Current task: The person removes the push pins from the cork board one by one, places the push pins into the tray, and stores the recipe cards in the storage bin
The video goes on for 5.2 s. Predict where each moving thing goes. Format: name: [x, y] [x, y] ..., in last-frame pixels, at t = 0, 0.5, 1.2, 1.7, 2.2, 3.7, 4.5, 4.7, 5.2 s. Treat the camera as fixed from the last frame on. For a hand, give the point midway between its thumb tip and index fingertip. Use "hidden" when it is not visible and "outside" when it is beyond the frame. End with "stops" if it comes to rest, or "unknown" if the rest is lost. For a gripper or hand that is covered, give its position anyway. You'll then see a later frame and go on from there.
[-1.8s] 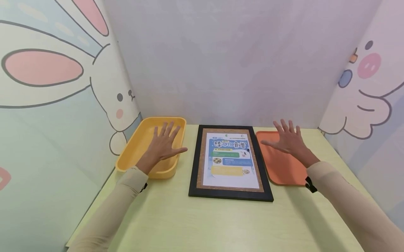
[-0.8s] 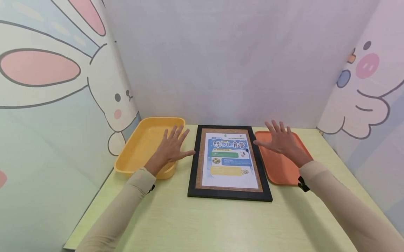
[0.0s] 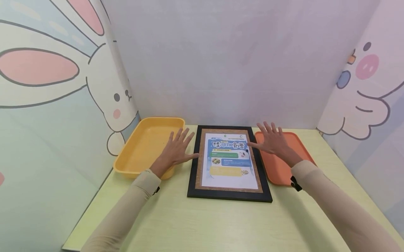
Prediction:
right hand: [256, 135] [252, 136] [249, 137] [246, 138] [243, 140] [234, 141] [232, 142] stops

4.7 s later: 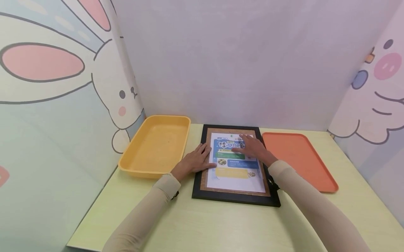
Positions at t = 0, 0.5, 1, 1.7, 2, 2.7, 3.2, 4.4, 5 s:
right hand: [237, 143] [237, 141] [236, 140] [236, 139] [236, 139] [234, 138] stops

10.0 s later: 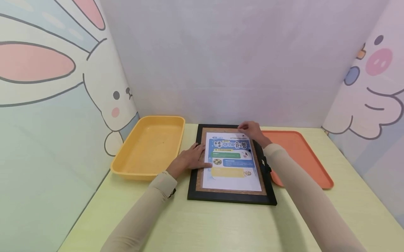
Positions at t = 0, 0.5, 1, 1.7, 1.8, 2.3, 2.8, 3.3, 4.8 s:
small metal push pin: [239, 130] [247, 130] [253, 130] [260, 133] [260, 133] [261, 135] stops
right hand: [240, 129] [249, 129] [256, 129] [262, 134] [263, 134] [264, 136] stops

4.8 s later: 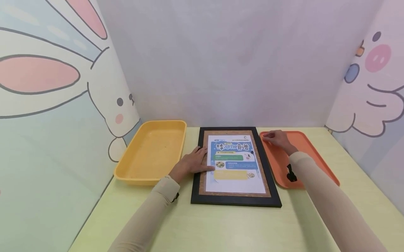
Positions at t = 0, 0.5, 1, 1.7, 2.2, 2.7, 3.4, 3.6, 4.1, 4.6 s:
right hand: [267, 138] [266, 138] [265, 137] [260, 136] [256, 136] [252, 136] [248, 137] stops

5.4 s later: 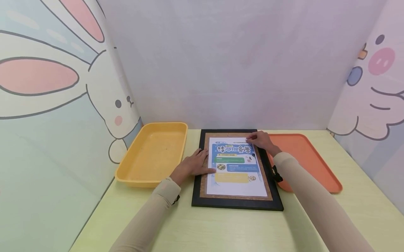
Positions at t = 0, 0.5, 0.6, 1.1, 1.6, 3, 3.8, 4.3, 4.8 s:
small silver push pin: [247, 139] [247, 140] [247, 140] [247, 140] [247, 139] [252, 138] [259, 138] [261, 139] [264, 141]
right hand: [248, 141] [248, 141] [248, 141] [248, 141] [248, 141] [255, 139] [261, 138] [264, 139] [267, 142]

